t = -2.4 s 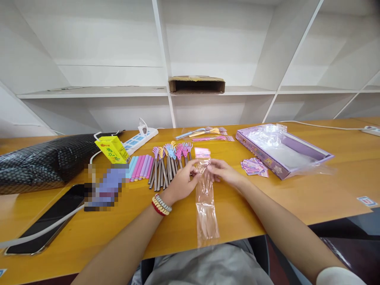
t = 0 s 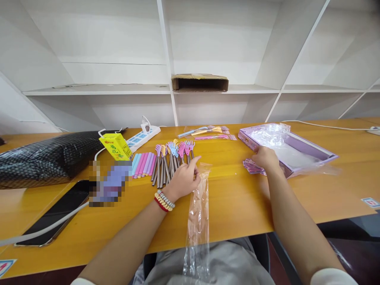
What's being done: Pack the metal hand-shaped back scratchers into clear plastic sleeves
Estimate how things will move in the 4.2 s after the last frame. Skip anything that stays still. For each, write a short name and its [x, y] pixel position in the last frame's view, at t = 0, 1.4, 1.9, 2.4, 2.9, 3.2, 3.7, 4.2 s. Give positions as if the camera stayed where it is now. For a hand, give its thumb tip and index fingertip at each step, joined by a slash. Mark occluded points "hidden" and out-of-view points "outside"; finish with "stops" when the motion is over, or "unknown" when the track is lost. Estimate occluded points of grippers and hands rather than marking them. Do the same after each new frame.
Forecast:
clear plastic sleeve: [198, 222] [260, 168] [280, 143] hidden hidden hidden hidden hidden
left hand: [197, 175]/[202, 158] [189, 161]/[181, 151] [194, 167]/[192, 159] [197, 172]/[199, 170] [202, 182]/[201, 183] [201, 183]/[201, 183] [203, 182]/[204, 182] [202, 180]/[203, 179]
right hand: [256, 158]/[254, 153] [242, 151]/[244, 139] [280, 140]/[285, 137] [260, 129]/[266, 129] [208, 134]/[205, 130] [208, 138]/[206, 136] [206, 137]/[207, 131] [204, 142]/[210, 137]

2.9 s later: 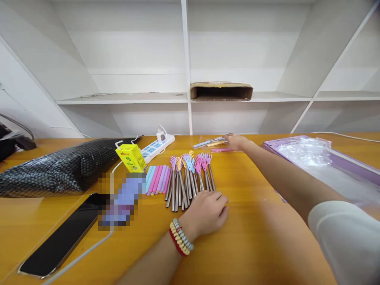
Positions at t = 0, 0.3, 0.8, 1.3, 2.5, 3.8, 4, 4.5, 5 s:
clear plastic sleeve with pink label: [214, 141] [214, 141] [214, 141] [218, 145] [233, 136] [244, 177] [247, 173] stops
blue hand-shaped metal back scratcher: [212, 141] [212, 141] [212, 141] [216, 144] [231, 137] [246, 177] [249, 175] stops
light blue handle grip: [200, 145] [200, 145] [200, 145] [202, 147] [216, 135] [234, 194] [234, 188] [235, 190] [237, 187]
left hand: [226, 208]/[225, 208] [225, 208]/[225, 208] [227, 208]/[228, 207] [226, 204]/[227, 203] [216, 185]/[216, 187] [238, 202]/[237, 200] [230, 196]/[227, 186] [227, 197]/[227, 191] [226, 195]/[224, 194]
right hand: [228, 145]/[223, 140] [227, 149]/[224, 146] [225, 148]/[226, 141] [223, 154]/[229, 147] [245, 141]/[241, 139] [237, 182]/[235, 188] [245, 171]/[245, 180] [240, 176]/[239, 180] [243, 172]/[243, 178]

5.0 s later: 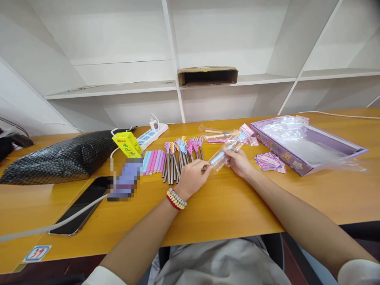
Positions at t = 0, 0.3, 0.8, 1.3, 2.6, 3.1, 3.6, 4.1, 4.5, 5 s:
clear plastic sleeve with pink label: [229, 149] [230, 150] [232, 150] [235, 147] [239, 144] [236, 145] [253, 136] [229, 161] [230, 168] [222, 168]
blue hand-shaped metal back scratcher: [229, 149] [231, 148] [230, 151] [229, 150] [226, 154] [225, 152] [220, 148] [214, 142] [221, 148] [221, 151]
light blue handle grip: [217, 158] [218, 156] [214, 158] [212, 159] [215, 162] [213, 160] [207, 156] [203, 154] [208, 158] [209, 159]
left hand: [210, 168]/[210, 167] [209, 166]/[212, 161] [208, 165]/[209, 159] [208, 164]/[208, 162] [210, 168]/[211, 154] [210, 166]/[210, 156] [206, 162]/[203, 165] [203, 160]/[200, 166] [207, 163]/[204, 167] [208, 164]/[205, 167]
right hand: [225, 149]/[226, 154] [226, 148]/[227, 153] [223, 152]/[223, 156] [237, 139]/[238, 143] [240, 137]/[241, 142] [245, 134]/[240, 144] [266, 129]/[260, 139] [230, 146]/[232, 157] [225, 159]/[228, 162] [227, 160]/[241, 163]

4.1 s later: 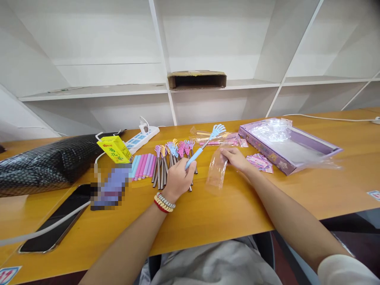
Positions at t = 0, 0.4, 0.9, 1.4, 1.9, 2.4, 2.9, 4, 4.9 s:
clear plastic sleeve with pink label: [218, 164] [220, 171] [211, 171] stops
blue hand-shaped metal back scratcher: [204, 146] [211, 151] [211, 154] [210, 158] [212, 155] [216, 154] [220, 147] [220, 151] [251, 149]
light blue handle grip: [194, 158] [199, 161] [199, 162] [198, 165] [198, 161] [201, 162] [162, 157] [161, 161] hidden
left hand: [194, 164]/[191, 170] [197, 167]/[195, 171] [198, 167]/[196, 170] [197, 167]/[194, 170] [194, 165]/[194, 167] [199, 164]/[193, 171] [154, 154]/[153, 163] [147, 149]/[145, 161] [188, 166]/[184, 166]
right hand: [220, 149]/[222, 160] [216, 162]/[219, 164] [218, 162]/[232, 165] [222, 155]/[219, 146] [223, 153]/[224, 153] [223, 144]/[221, 149] [286, 126]/[279, 136] unknown

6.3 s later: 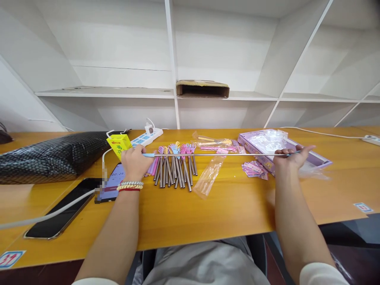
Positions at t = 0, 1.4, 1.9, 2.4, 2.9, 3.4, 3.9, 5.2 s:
blue hand-shaped metal back scratcher: [217, 154] [206, 165] [198, 169] [210, 160] [218, 165] [222, 168] [222, 163] [218, 155]
light blue handle grip: [147, 155] [189, 168] [189, 170] [199, 166] [205, 171] [202, 175] [205, 170] [205, 163]
left hand: [154, 152]/[146, 153] [181, 170]/[180, 172] [186, 170]/[184, 171] [202, 169]/[198, 166] [210, 176]/[201, 176] [205, 184]/[199, 187] [204, 173]/[200, 173] [207, 168]/[201, 168]
right hand: [312, 147]/[299, 150] [223, 153]/[219, 153] [208, 163]/[203, 167] [208, 164]/[207, 162] [206, 163]/[216, 172] [210, 165]/[221, 175] [207, 165]/[215, 175] [211, 155]/[212, 159]

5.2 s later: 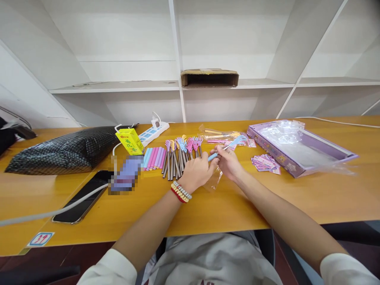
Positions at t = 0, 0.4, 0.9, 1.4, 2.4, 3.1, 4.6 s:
blue hand-shaped metal back scratcher: [226, 148] [233, 148] [236, 150] [240, 150] [260, 147] [234, 151] [177, 150]
light blue handle grip: [212, 157] [217, 158] [219, 162] [218, 163] [199, 160] [209, 164] hidden
left hand: [215, 162]/[207, 162] [217, 163]/[217, 162] [226, 169]/[217, 165] [230, 170]/[213, 170] [213, 160]/[201, 167] [214, 163]/[211, 170] [180, 152]/[174, 155]
right hand: [218, 149]/[219, 153] [218, 144]/[231, 150] [221, 146]/[235, 152] [226, 143]/[241, 151] [270, 131]/[266, 143] [266, 134]/[238, 136] [227, 141]/[219, 148]

